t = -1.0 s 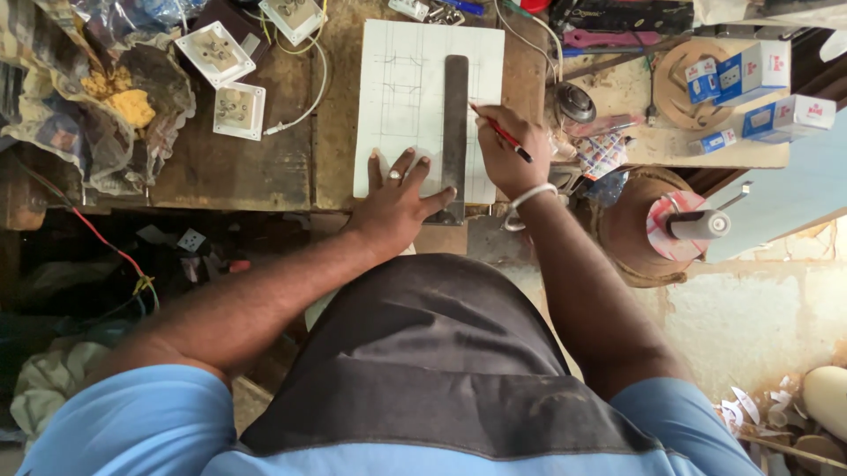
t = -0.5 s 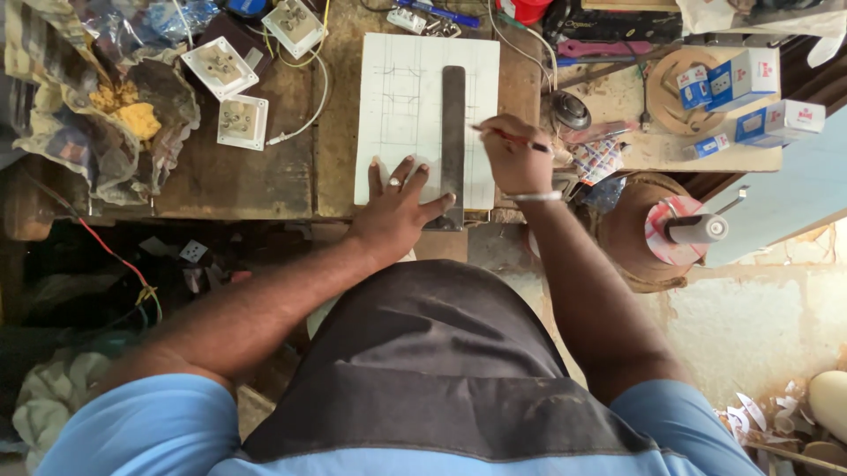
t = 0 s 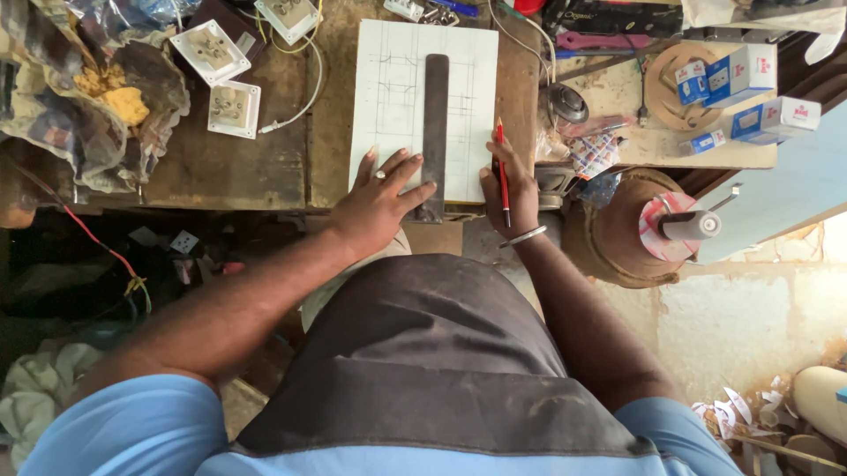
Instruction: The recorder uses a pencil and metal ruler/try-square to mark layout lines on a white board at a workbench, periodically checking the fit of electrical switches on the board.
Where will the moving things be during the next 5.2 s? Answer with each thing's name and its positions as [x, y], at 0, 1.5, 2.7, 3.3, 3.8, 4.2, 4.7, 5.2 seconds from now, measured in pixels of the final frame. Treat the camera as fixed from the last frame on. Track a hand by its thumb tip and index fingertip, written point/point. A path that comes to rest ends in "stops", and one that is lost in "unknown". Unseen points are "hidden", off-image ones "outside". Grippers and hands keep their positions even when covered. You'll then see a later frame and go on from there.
metal try-square: [434, 138] [454, 134] [454, 133] [455, 133] [452, 137] [452, 138] [453, 138] [433, 131]
red pencil: [503, 172] [501, 168] [476, 170] [476, 167] [483, 135] [475, 140] [480, 121] [528, 149]
left hand: [398, 206]/[430, 187] [422, 200]/[453, 187] [419, 202]/[453, 189] [421, 207]/[453, 189] [420, 209]/[453, 188] [420, 211]/[453, 188] [422, 215]/[454, 188] [412, 202]/[429, 160]
right hand: [487, 172]/[493, 145] [482, 167]/[490, 142] [458, 156]/[454, 145] [456, 152]/[449, 143] [461, 125]/[459, 118] [457, 127]/[454, 120] [457, 111]/[450, 111] [503, 126]/[498, 115]

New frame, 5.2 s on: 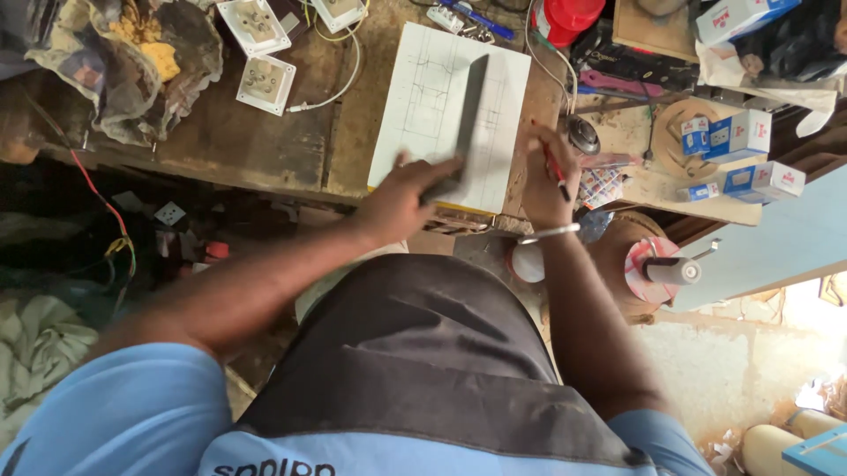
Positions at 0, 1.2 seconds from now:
metal try-square: [466, 135] [332, 103]
red pencil: [553, 168] [547, 196]
white board with yellow edge: [450, 118] [464, 130]
left hand: [430, 201]/[455, 163] [421, 230]/[414, 170]
right hand: [533, 142]/[529, 131] [531, 183]/[539, 171]

